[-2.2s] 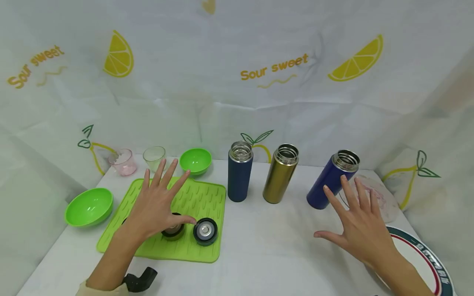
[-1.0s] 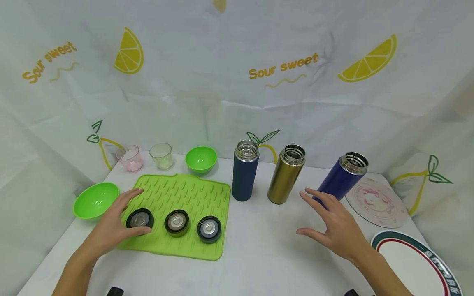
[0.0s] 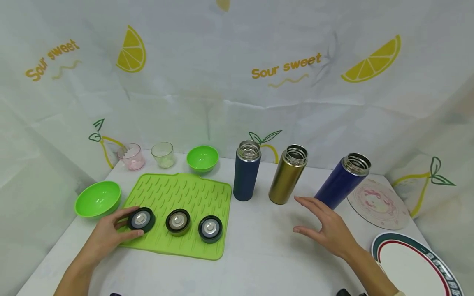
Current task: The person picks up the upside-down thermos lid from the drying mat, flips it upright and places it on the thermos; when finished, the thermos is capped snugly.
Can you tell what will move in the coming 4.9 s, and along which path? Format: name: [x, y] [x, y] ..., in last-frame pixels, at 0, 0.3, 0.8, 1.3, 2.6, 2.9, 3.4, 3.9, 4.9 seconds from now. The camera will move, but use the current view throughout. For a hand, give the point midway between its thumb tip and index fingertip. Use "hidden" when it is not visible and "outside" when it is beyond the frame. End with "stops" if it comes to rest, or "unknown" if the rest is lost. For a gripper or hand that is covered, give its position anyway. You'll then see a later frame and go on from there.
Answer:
navy thermos lid: [141, 220] [143, 216] [177, 198] [232, 199] [259, 198] [261, 195] [263, 197] [265, 194] [262, 191]
left hand: [146, 221] [148, 218] [180, 201] [229, 205] [260, 204] [262, 204] [264, 204] [266, 202] [262, 197]
right hand: [301, 214] [300, 214] [295, 212] [293, 207] [280, 202] [278, 203] [274, 206] [278, 205] [280, 209]

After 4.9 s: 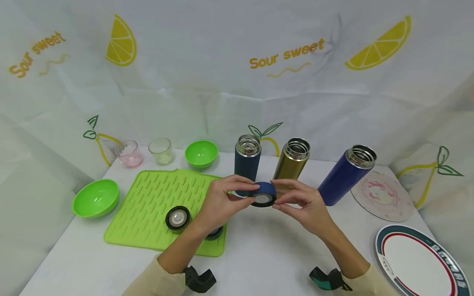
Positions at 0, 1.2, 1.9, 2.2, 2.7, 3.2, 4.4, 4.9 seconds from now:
navy thermos lid: [263, 194] [263, 194] [262, 196] [258, 197] [235, 191] [220, 182] [209, 180] [208, 158]
left hand: [263, 195] [265, 196] [265, 203] [263, 205] [241, 200] [225, 191] [215, 187] [214, 165]
right hand: [281, 206] [279, 201] [279, 203] [275, 205] [269, 175] [259, 166] [254, 164] [252, 170]

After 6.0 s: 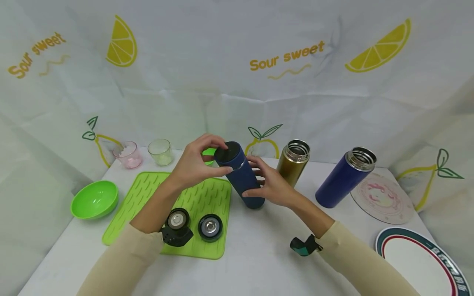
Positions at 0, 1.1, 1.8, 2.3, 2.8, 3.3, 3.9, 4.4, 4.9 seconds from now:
navy thermos lid: [230, 155] [223, 158] [224, 159] [223, 159] [223, 160] [224, 159] [223, 159] [220, 165] [220, 166]
left hand: [234, 160] [233, 158] [235, 160] [235, 160] [237, 161] [237, 162] [237, 161] [233, 171] [231, 175]

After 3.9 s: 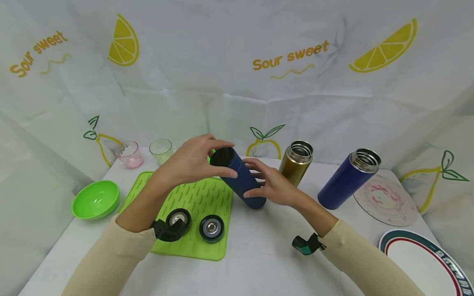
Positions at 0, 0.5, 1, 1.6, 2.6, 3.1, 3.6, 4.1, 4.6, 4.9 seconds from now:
navy thermos lid: [225, 160] [223, 166] [222, 167] [231, 155] [249, 147] stops
navy thermos body: [244, 183] [245, 185] [241, 184] [237, 177] [241, 174] [241, 175] [241, 174] [246, 170] stops
gold thermos lid: [179, 220] [179, 220] [179, 220] [179, 220] [179, 220] [179, 220] [177, 222] [178, 221] [184, 203] [202, 194]
left hand: [239, 162] [235, 172] [233, 176] [223, 160] [183, 203] [182, 226] [183, 223] [184, 224] [191, 206] [209, 195]
right hand: [247, 178] [246, 181] [246, 181] [248, 173] [255, 168] [254, 168] [255, 169] [256, 169] [265, 172] [271, 178]

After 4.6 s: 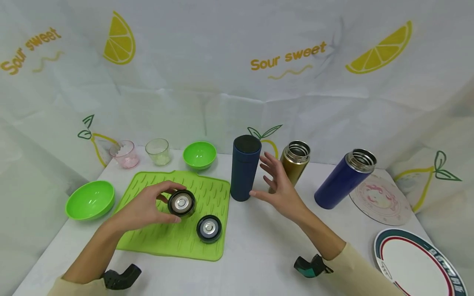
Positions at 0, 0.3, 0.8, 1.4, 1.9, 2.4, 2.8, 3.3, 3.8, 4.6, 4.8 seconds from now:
gold thermos lid: [181, 203] [200, 194] [239, 187] [254, 192] [256, 190] stops
left hand: [188, 206] [207, 195] [242, 190] [257, 193] [257, 191] [256, 186] [257, 188] [257, 188] [261, 192] [261, 198] [262, 200]
right hand: [263, 172] [269, 178] [272, 184] [271, 196] [271, 196] [272, 197] [277, 199] [273, 190] [275, 195] [273, 198] [272, 199]

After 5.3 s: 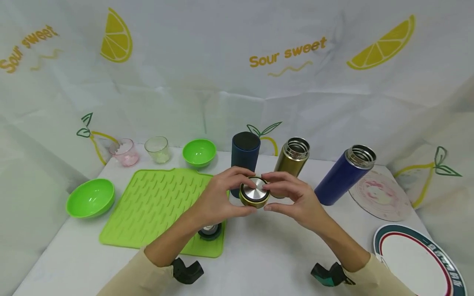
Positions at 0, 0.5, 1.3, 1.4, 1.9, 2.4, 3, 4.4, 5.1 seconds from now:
gold thermos lid: [254, 192] [247, 194] [246, 194] [246, 194] [246, 191] [258, 185] [271, 185] [268, 192] [266, 195]
gold thermos body: [291, 164] [291, 164] [287, 168] [288, 168] [287, 171] [289, 189] [292, 206] stops
left hand: [261, 200] [254, 203] [252, 203] [252, 203] [252, 200] [263, 194] [276, 193] [276, 197] [274, 198]
right hand: [273, 198] [313, 159] [298, 168] [297, 168] [295, 170] [297, 187] [295, 204] [291, 204] [291, 205]

